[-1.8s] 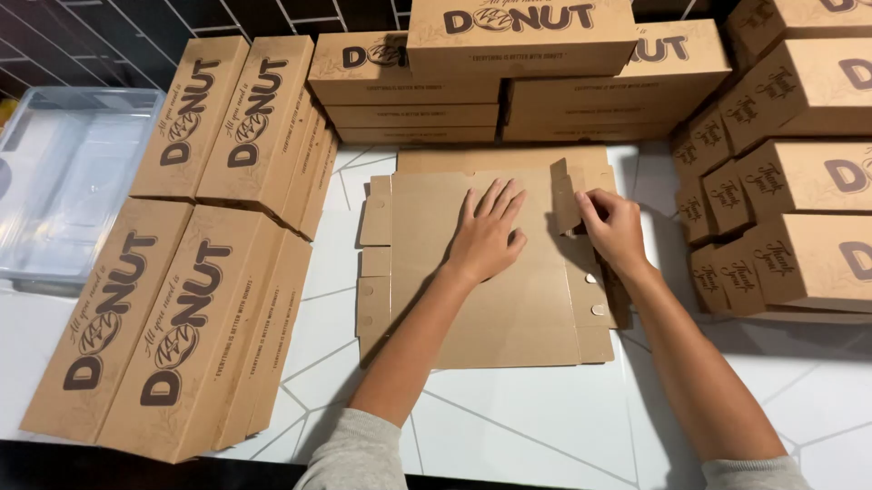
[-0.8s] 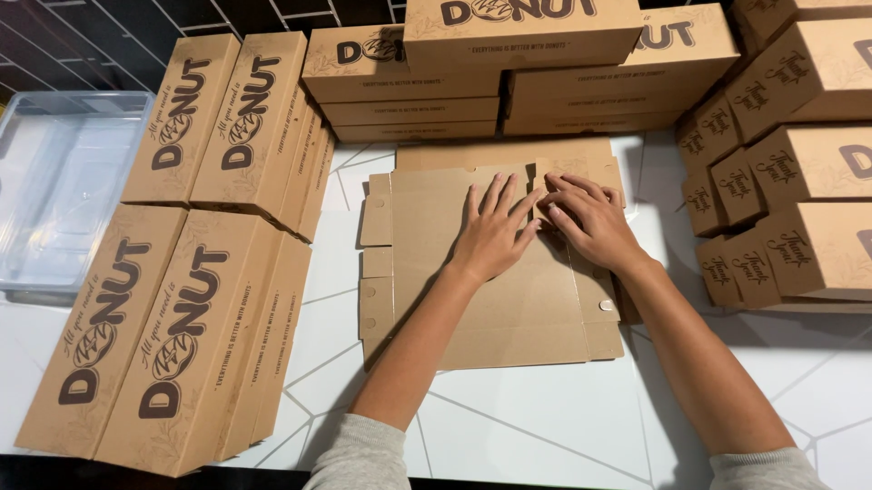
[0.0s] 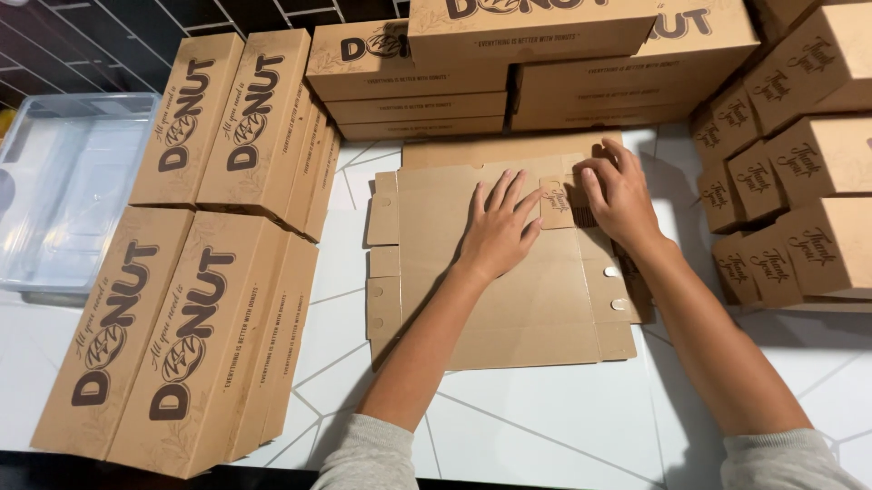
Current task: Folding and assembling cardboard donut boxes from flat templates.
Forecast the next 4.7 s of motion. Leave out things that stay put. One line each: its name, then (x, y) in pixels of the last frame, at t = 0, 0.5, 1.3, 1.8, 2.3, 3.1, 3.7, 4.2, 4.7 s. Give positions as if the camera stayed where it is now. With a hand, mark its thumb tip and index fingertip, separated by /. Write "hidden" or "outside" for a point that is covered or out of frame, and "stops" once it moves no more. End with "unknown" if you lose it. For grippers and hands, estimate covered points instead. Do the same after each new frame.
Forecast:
right hand: (586, 172)/(580, 168) (575, 213)/(560, 194) (575, 214)/(555, 194) (577, 216)/(561, 213) (576, 216)/(559, 215) (588, 209)/(573, 225) (586, 208)/(563, 221) (584, 211)/(561, 220) (584, 204)/(555, 201)

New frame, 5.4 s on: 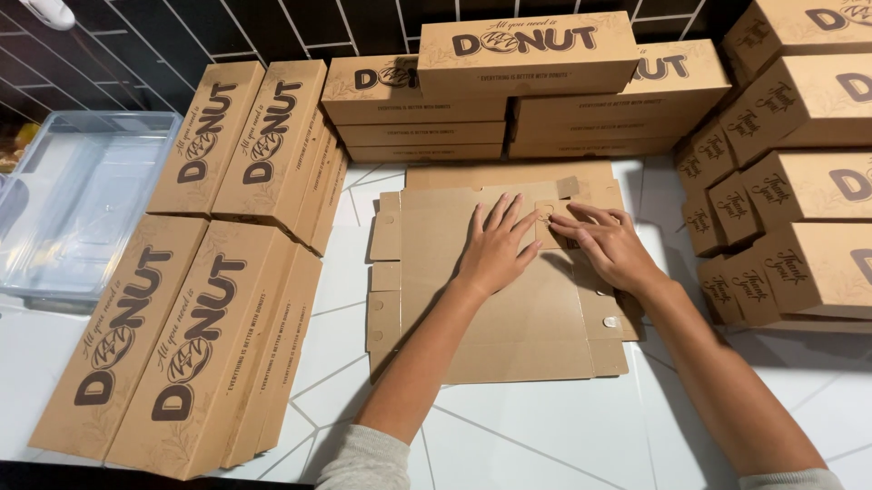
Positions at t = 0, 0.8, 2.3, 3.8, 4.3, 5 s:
flat cardboard donut box template: (490, 282) (490, 281) (500, 276) (536, 261) stops
left hand: (540, 245)/(539, 214) (540, 245)/(538, 215) (545, 229)/(539, 194) (477, 242)/(460, 216) (477, 230)/(462, 211) (471, 237)/(461, 217)
right hand: (576, 229)/(551, 228) (576, 227)/(549, 220) (573, 228)/(568, 206) (482, 259)/(472, 239) stops

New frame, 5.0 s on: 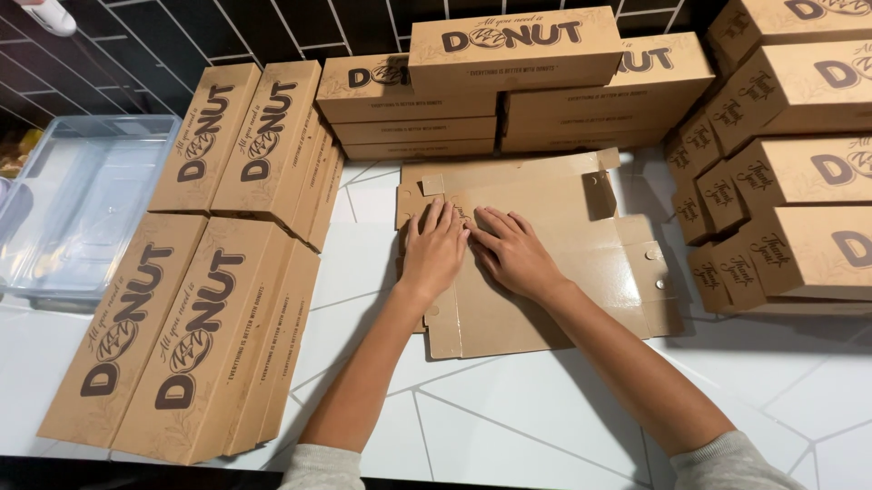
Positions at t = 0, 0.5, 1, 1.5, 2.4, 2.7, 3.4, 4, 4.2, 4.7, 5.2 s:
flat cardboard donut box template: (533, 253) (532, 253) (533, 252) (533, 252) (533, 253) (532, 253) (534, 252) (534, 252) (535, 251) (530, 251) (490, 245)
left hand: (467, 231)/(458, 212) (474, 233)/(457, 212) (478, 236)/(455, 212) (475, 228)/(455, 207) (474, 254)/(458, 229) (467, 226)/(455, 208) (475, 245)/(457, 217) (479, 238)/(454, 211) (482, 238)/(456, 209) (496, 313)/(472, 269) (473, 300)/(478, 255)
right hand: (478, 251)/(469, 230) (474, 252)/(470, 232) (475, 253)/(470, 232) (475, 252)/(470, 231) (475, 253)/(465, 226) (475, 251)/(468, 227) (474, 250)/(465, 226) (474, 252)/(467, 228) (476, 252)/(466, 226) (488, 238)/(475, 219) (619, 267)/(620, 254)

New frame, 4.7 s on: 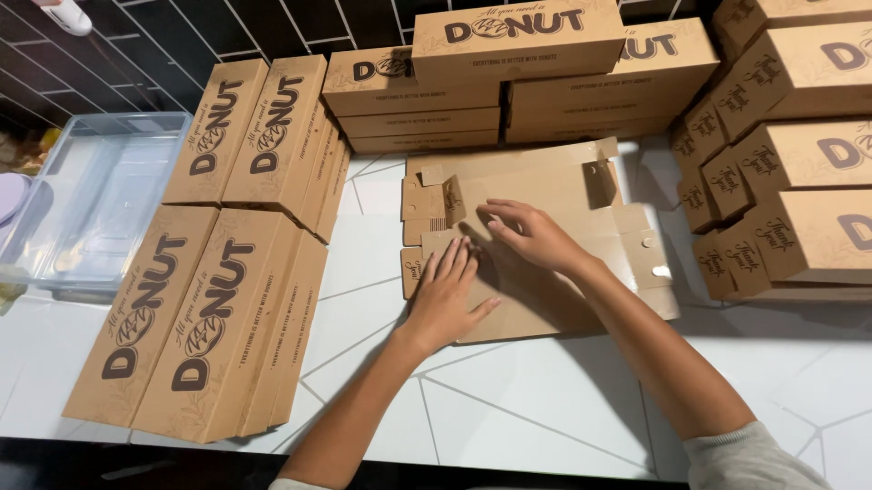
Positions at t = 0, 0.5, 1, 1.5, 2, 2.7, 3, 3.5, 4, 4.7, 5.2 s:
flat cardboard donut box template: (534, 240) (494, 233) (491, 231) stops
left hand: (500, 300)/(477, 258) (478, 288)/(483, 244) (552, 293)/(545, 239) (551, 292)/(564, 255) (550, 293)/(564, 257) (552, 292)/(562, 274) stops
right hand: (492, 226)/(479, 208) (624, 255)/(625, 242) (578, 285)/(573, 268) (572, 291)/(571, 263) (573, 276)/(569, 247) (590, 296)/(584, 284) (578, 283)/(573, 259) (580, 270)/(573, 250) (578, 267)/(570, 250) (579, 272)/(568, 251) (579, 265)/(567, 241)

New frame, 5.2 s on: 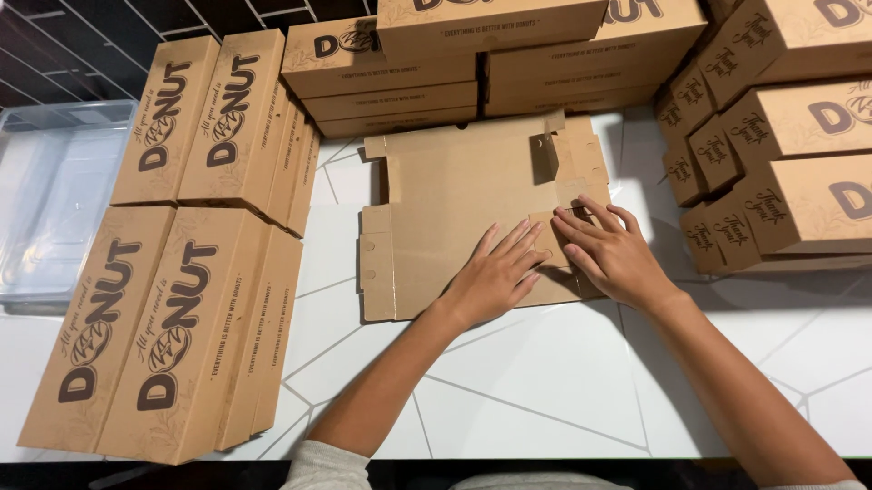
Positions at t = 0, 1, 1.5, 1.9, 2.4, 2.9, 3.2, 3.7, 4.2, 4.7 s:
flat cardboard donut box template: (469, 215) (469, 215) (469, 215) (470, 214) (469, 214) (470, 214) (470, 213) (473, 211) (480, 215) (494, 216)
left hand: (538, 276)/(547, 259) (538, 276)/(546, 259) (539, 276)/(547, 258) (539, 276)/(547, 258) (539, 276)/(546, 255) (541, 277)/(540, 253) (540, 276)/(542, 252) (473, 253)/(473, 229) (404, 280)/(376, 263) (432, 285)/(441, 266)
right hand: (565, 247)/(552, 222) (572, 261)/(566, 258) (571, 271)/(572, 270) (578, 268)/(571, 266) (575, 274)/(570, 274) (578, 262)/(564, 251) (569, 258)/(563, 247) (563, 261)/(560, 232) (569, 260)/(566, 259) (457, 299)/(448, 265)

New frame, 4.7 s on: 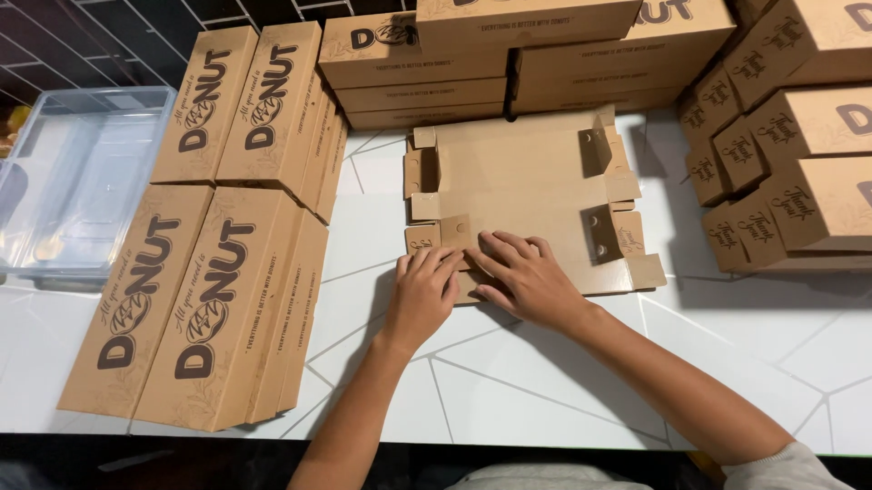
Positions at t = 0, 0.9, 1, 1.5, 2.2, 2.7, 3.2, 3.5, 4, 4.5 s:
left hand: (456, 273)/(465, 255) (470, 247)/(447, 227) (471, 251)/(449, 231) (454, 267)/(453, 251) (462, 276)/(458, 255) (467, 276)/(459, 251) (463, 287)/(455, 261) (466, 269)/(456, 241) (467, 263)/(455, 243) (471, 288)/(459, 262)
right hand: (480, 288)/(472, 255) (473, 311)/(466, 257) (473, 309)/(467, 257) (471, 305)/(466, 255) (473, 300)/(465, 268) (474, 300)/(462, 269) (474, 302)/(463, 270) (474, 302)/(465, 269) stops

